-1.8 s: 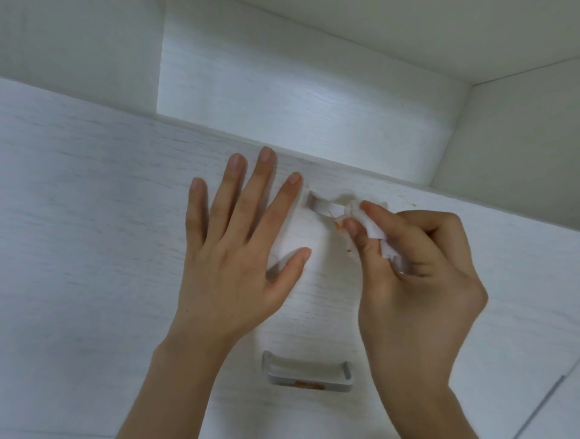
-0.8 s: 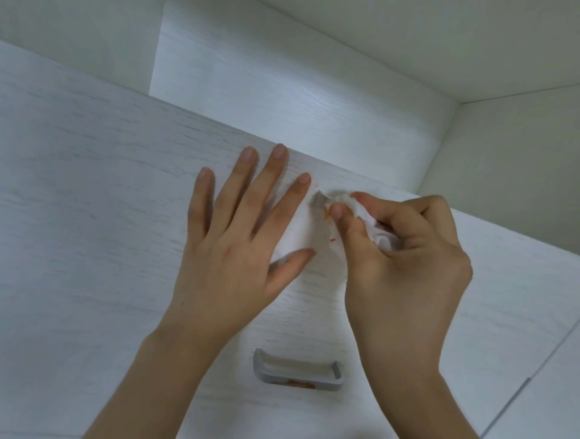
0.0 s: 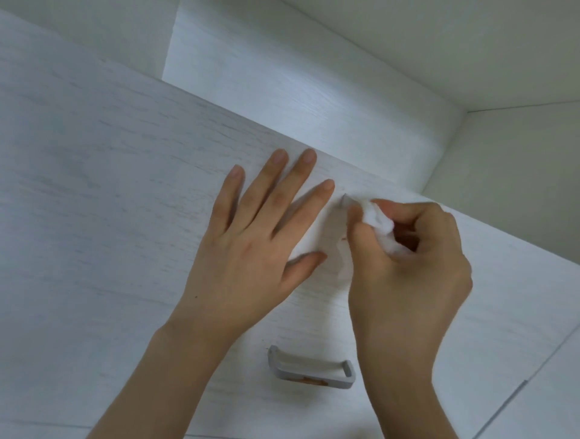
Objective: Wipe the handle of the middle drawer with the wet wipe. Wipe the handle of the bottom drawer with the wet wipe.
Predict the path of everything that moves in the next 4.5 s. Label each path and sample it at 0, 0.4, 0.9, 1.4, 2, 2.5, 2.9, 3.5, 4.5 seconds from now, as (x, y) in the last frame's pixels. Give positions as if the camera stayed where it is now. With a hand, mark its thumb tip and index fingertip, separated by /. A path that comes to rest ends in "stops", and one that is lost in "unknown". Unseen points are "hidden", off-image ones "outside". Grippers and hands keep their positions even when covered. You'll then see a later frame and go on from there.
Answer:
crumpled white wet wipe: (376, 220) (365, 224) (378, 214) (427, 231) (416, 238) (407, 311) (370, 405) (347, 406) (380, 407)
left hand: (317, 236)/(316, 172) (315, 236)/(314, 172) (316, 235)/(314, 171) (317, 237)/(313, 172) (318, 237)/(287, 159) (279, 306)/(272, 244) (266, 381)/(261, 325) (277, 379)/(261, 325) (277, 376)/(262, 323)
right hand: (359, 201)/(369, 216) (383, 192)/(375, 185) (363, 199)/(377, 180) (404, 211)/(405, 197) (402, 219)/(416, 206) (443, 285)/(412, 276) (393, 393)/(393, 374) (362, 385)/(363, 367) (398, 395)/(419, 390)

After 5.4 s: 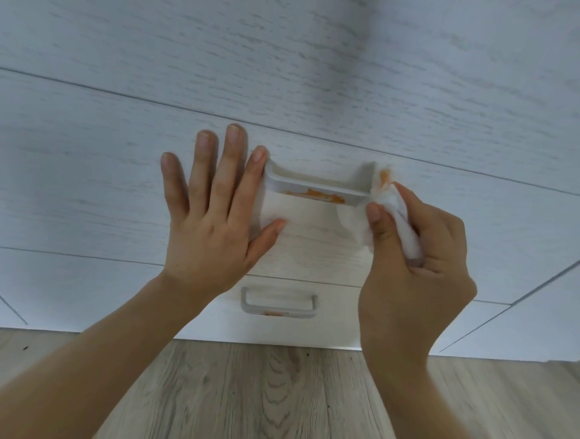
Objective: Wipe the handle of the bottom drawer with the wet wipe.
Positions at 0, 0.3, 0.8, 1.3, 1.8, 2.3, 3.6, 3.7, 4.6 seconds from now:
crumpled white wet wipe: (388, 206) (387, 208) (390, 202) (385, 209) (378, 218) (329, 241) (343, 218) (357, 222) (328, 217)
left hand: (285, 204)/(250, 134) (284, 203)/(252, 134) (284, 205)/(251, 134) (283, 204)/(250, 134) (283, 203)/(248, 133) (284, 205)/(252, 136) (281, 210)/(252, 141) (282, 209)/(252, 138) (254, 206)/(227, 136)
right hand: (375, 203)/(407, 176) (376, 205)/(398, 180) (386, 202)/(393, 184) (392, 202)/(409, 177) (405, 197)/(399, 175) (348, 222)/(348, 213) (352, 201)/(382, 176) (366, 198)/(396, 175) (335, 191)/(357, 170)

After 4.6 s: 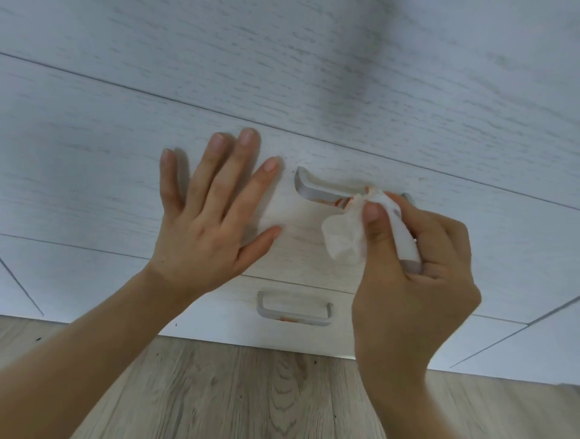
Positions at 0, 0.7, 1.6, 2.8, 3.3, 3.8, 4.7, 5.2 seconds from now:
crumpled white wet wipe: (361, 228) (357, 230) (326, 224) (286, 210) (327, 220) (405, 237) (368, 339) (343, 323)
left hand: (280, 212)/(263, 142) (279, 212)/(261, 143) (280, 213)/(263, 144) (247, 202)/(232, 134) (245, 204)/(230, 137) (246, 204)/(227, 137) (246, 277)/(249, 232) (253, 272)/(248, 230)
right hand: (369, 203)/(393, 183) (367, 203)/(387, 186) (335, 196)/(358, 181) (277, 185)/(291, 166) (319, 191)/(342, 191) (428, 212)/(435, 198) (375, 315)/(379, 310) (345, 306)/(348, 301)

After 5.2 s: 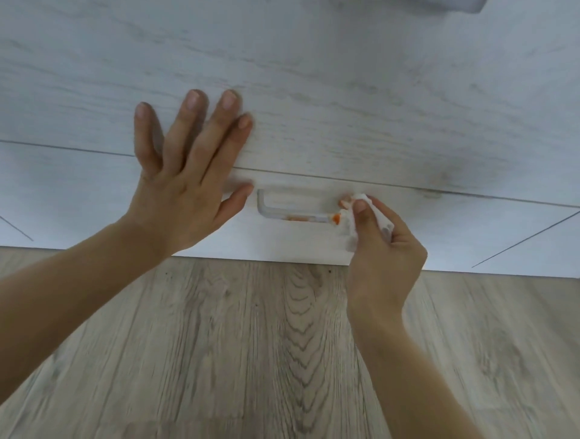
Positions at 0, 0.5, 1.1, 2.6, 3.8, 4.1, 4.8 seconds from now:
crumpled white wet wipe: (362, 217) (364, 224) (375, 225) (358, 221) (345, 231) (337, 231) (335, 230)
left hand: (249, 168)/(230, 99) (250, 168)/(230, 98) (250, 167)/(232, 98) (249, 166)/(228, 98) (248, 166)/(229, 98) (248, 164)/(228, 100) (239, 189)/(232, 138)
right hand: (364, 197)/(368, 190) (357, 212)/(362, 198) (382, 207)/(386, 197) (352, 212)/(361, 197) (331, 224)/(343, 208) (330, 226)/(339, 210) (324, 226)/(334, 209)

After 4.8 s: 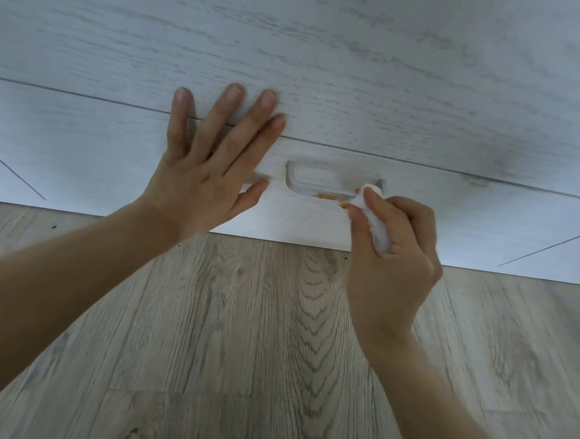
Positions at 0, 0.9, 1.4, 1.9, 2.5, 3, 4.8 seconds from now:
crumpled white wet wipe: (368, 213) (337, 209) (337, 207) (341, 207) (282, 227) (306, 208) (341, 195)
left hand: (264, 161)/(266, 99) (265, 162)/(269, 104) (261, 160)/(268, 103) (258, 161)/(267, 106) (242, 151)/(253, 98) (232, 150)/(244, 98) (228, 150)/(246, 103)
right hand: (356, 207)/(369, 190) (330, 203)/(341, 187) (324, 200)/(341, 185) (322, 202)/(344, 186) (279, 217)/(289, 200) (303, 198)/(315, 184) (341, 179)/(350, 189)

